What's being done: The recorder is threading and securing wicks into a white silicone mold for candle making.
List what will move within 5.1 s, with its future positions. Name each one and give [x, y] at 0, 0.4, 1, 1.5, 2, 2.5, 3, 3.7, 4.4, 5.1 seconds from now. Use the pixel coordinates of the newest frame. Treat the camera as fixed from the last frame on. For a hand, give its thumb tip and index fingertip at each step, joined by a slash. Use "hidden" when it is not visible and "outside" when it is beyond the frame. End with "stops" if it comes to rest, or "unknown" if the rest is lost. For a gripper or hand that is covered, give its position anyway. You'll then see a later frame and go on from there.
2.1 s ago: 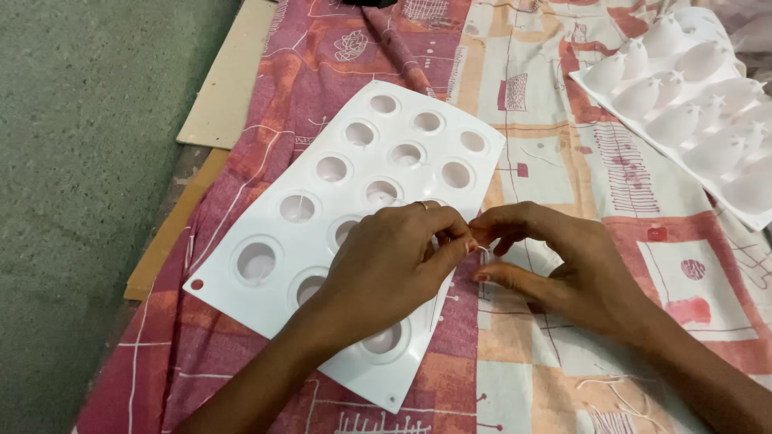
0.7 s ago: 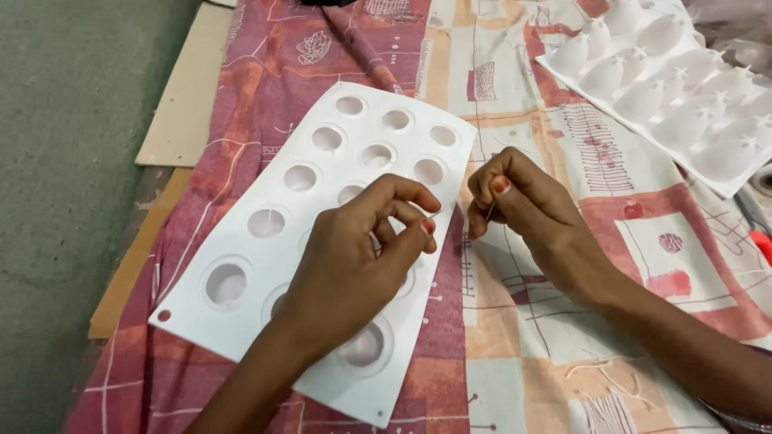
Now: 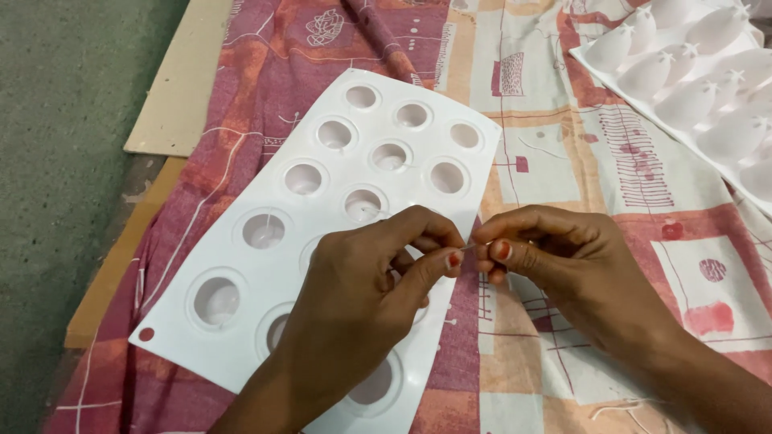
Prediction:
white silicone mold with round cavities: [340, 244] [340, 244] [340, 244] [340, 244] [340, 244] [340, 244] [340, 244] [340, 244] [356, 221] [353, 227]
long metal needle: [461, 250] [460, 259] [456, 266] [457, 267] [455, 269] [454, 270] [455, 271] [493, 213] [556, 212] [510, 296]
short white wick: [504, 272] [498, 281] [493, 287] [491, 286] [488, 286] [472, 278] [476, 276] [563, 235] [633, 231] [596, 311]
left hand: [456, 258]/[455, 249] [452, 269]/[452, 260] [453, 278]/[445, 274] [455, 279]/[447, 275] [453, 278]/[445, 274] [451, 280]/[443, 276] [451, 281]/[437, 278] [378, 251]/[375, 240] [387, 272]/[389, 255] [362, 265]/[381, 255]
right hand: [497, 250]/[479, 241] [496, 248]/[479, 248] [489, 258]/[475, 256] [491, 257]/[476, 259] [490, 259]/[475, 260] [484, 275]/[473, 264] [490, 259]/[478, 251] [581, 203]/[573, 199] [658, 203]/[651, 210] [606, 298]/[618, 288]

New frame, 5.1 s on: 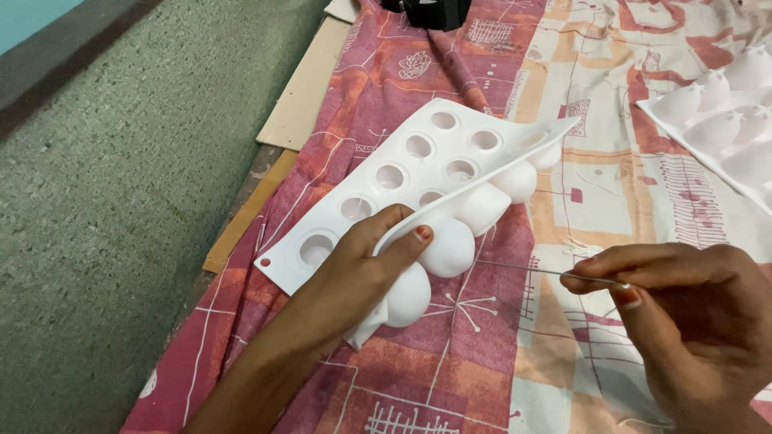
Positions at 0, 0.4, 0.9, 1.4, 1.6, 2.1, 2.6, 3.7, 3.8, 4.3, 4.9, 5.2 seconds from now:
white silicone mold with round cavities: [416, 217] [414, 217] [414, 219] [417, 228] [415, 232] [417, 236] [417, 236] [413, 241] stops
long metal needle: [549, 272] [535, 274] [501, 279] [499, 271] [497, 278] [496, 297] [453, 269] [462, 291] [471, 288] [485, 280] [511, 280] [514, 282]
short white wick: [622, 289] [600, 292] [546, 309] [526, 279] [512, 281] [502, 299] [499, 292] hidden hidden hidden hidden hidden
left hand: [429, 232]/[441, 234] [422, 231]/[437, 233] [432, 240]/[442, 246] [421, 237]/[449, 246] [430, 268]/[454, 251] [441, 282]/[462, 256] [437, 256]/[435, 240] [501, 356]/[472, 244] [488, 371]/[463, 253] [471, 316]/[463, 267] [449, 289]/[454, 274] [459, 292]/[458, 294]
right hand: [632, 279]/[644, 272] [605, 295]/[619, 284] [559, 318]/[570, 302] [545, 296]/[539, 286] [527, 297]/[525, 291] [513, 313]/[512, 312] [514, 305]/[515, 300] [496, 316]/[483, 291] [503, 307]/[491, 285] [526, 284]/[515, 273] [554, 277]/[542, 272] [543, 283]/[535, 270]

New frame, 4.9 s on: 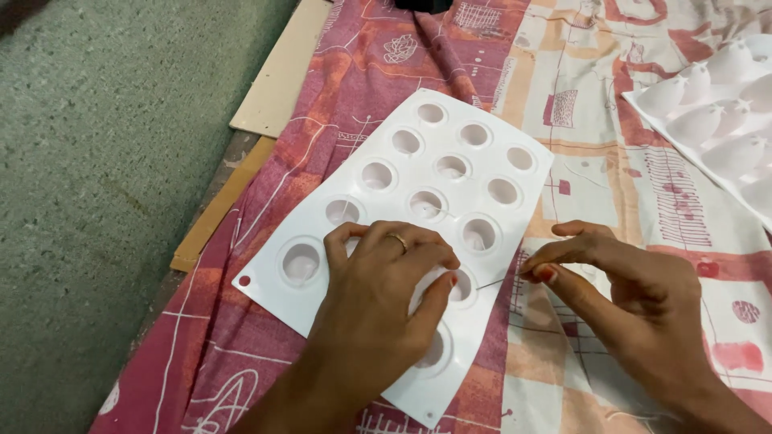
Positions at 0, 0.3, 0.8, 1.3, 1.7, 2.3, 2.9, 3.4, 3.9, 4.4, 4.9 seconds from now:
white silicone mold with round cavities: [408, 239] [412, 239] [419, 242] [421, 244] [422, 248] [427, 247] [433, 248] [432, 245] [430, 245] [426, 239] [428, 232]
long metal needle: [507, 278] [510, 281] [518, 279] [543, 263] [552, 250] [562, 249] [569, 244] [564, 247] [564, 248] [562, 243] [563, 237]
left hand: [445, 289]/[451, 272] [456, 291]/[454, 293] [456, 280]/[454, 278] [463, 267]/[454, 262] [528, 372]/[479, 297] [499, 340]/[475, 306] [453, 293]/[472, 289] [469, 270]/[457, 286] [461, 264]/[471, 277] [468, 274]/[465, 270] [392, 184]/[386, 167]
right hand: [550, 276]/[538, 271] [539, 282]/[531, 269] [551, 277]/[542, 267] [582, 256]/[566, 254] [593, 241]/[578, 235] [601, 239]/[584, 234] [610, 234]/[590, 230] [603, 236]/[586, 233] [601, 237]/[583, 233] [598, 233]/[580, 230] [577, 228]/[555, 241]

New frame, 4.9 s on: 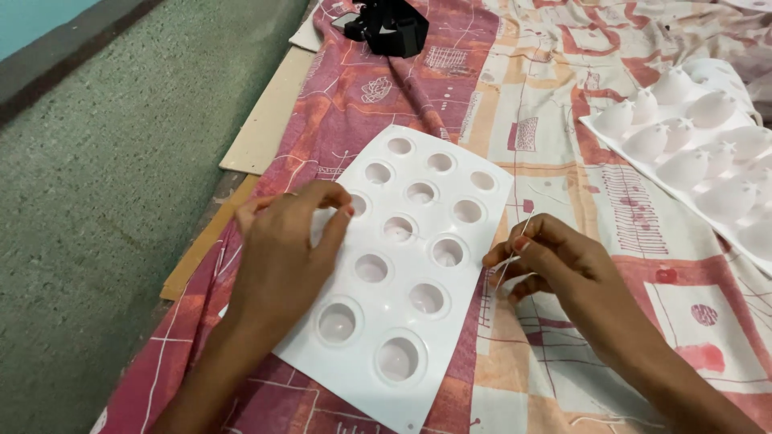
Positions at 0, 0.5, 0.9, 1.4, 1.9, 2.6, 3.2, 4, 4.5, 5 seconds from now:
white silicone mold with round cavities: [386, 256] [390, 258] [414, 254] [406, 252] stops
long metal needle: [513, 253] [510, 247] [538, 216] [488, 241] [479, 252] [414, 199] [415, 206] [441, 237] [446, 255] [436, 243]
short white wick: hidden hidden hidden hidden hidden hidden hidden hidden [475, 280] [453, 275]
bunch of white wicks: hidden hidden [537, 262] [537, 262] [537, 262] [537, 262] [537, 262] [497, 269] [491, 281] [521, 252]
left hand: [348, 214]/[343, 199] [321, 227]/[309, 210] [336, 239]/[311, 207] [384, 260]/[385, 244] [465, 263]/[461, 246] [407, 212]/[424, 221] [407, 218]/[423, 217] [444, 269]/[454, 263] [457, 288]/[460, 281] [442, 273]/[446, 267]
right hand: [522, 243]/[507, 257] [520, 236]/[504, 252] [560, 202]/[544, 211] [506, 234]/[493, 236] [502, 257]/[496, 259] [505, 263]/[497, 259] [578, 235]/[576, 219] [514, 279]/[511, 263] [503, 288]/[501, 271] [531, 260]/[532, 241]

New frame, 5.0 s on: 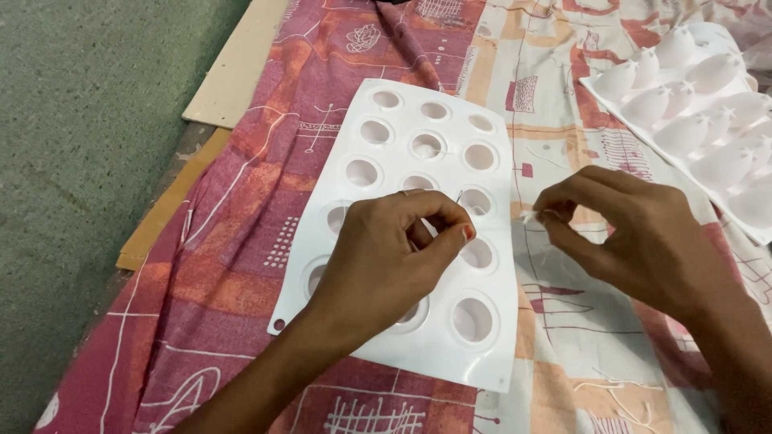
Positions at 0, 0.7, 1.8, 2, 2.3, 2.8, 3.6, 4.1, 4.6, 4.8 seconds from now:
long metal needle: [456, 203] [463, 217] [486, 229] [484, 228] [487, 232] [486, 236] [483, 236] [484, 236] [501, 220] [541, 184]
short white wick: [473, 237] [484, 242] [496, 232] [500, 237] [512, 258] [509, 259] [498, 256] [499, 236] [528, 224] [582, 200]
bunch of white wicks: [534, 218] hidden hidden hidden hidden hidden hidden hidden hidden [566, 226]
left hand: [463, 234]/[464, 229] [470, 242]/[465, 244] [440, 246]/[476, 221] [440, 242]/[472, 218] [440, 246]/[472, 224] [441, 246]/[472, 227] [440, 248]/[467, 231] [445, 247]/[469, 231] [455, 207]/[457, 188] [423, 167]/[419, 162]
right hand: [545, 226]/[547, 207] [486, 260]/[488, 224] [520, 229]/[501, 232] [513, 239]/[495, 222] [515, 236]/[496, 235] [511, 236]/[494, 235] [509, 246]/[496, 233] [521, 232]/[508, 220] [539, 226]/[536, 209] [622, 192]/[620, 186]

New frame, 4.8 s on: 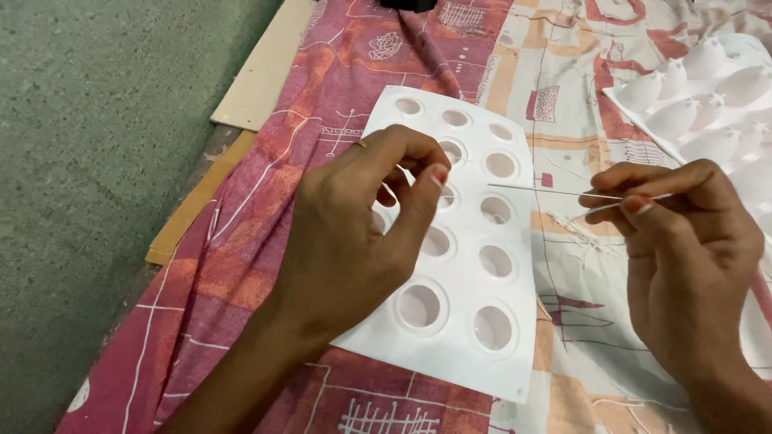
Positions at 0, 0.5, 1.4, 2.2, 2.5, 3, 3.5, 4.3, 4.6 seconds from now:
white silicone mold with round cavities: [432, 228] [431, 218] [410, 169] [420, 167] [421, 165] [433, 181] [449, 193] [450, 212] [449, 210]
long metal needle: [557, 192] [665, 173] [514, 240] [460, 233] [456, 230] [459, 235] [464, 240] [432, 184] [448, 189]
short white wick: hidden hidden [497, 208] [503, 207] [499, 214] [512, 216] [538, 227] hidden hidden
short white wick: [600, 209] [683, 192] [548, 260] [492, 268] [482, 265] [465, 253] [470, 256] hidden hidden
left hand: [441, 172]/[436, 167] [433, 317]/[436, 236] [374, 169]/[391, 185] [388, 172]/[404, 189] [393, 175]/[400, 188] [411, 182]/[417, 189] [439, 210]/[428, 196] [424, 219]/[433, 203] [431, 217]/[436, 203]
right hand: [641, 202]/[639, 196] [726, 193]/[717, 205] [572, 263]/[581, 249] [508, 276]/[511, 266] [503, 269]/[507, 255] [491, 266]/[482, 251] [476, 267]/[474, 248] [491, 278]/[490, 267] [549, 276]/[548, 260]

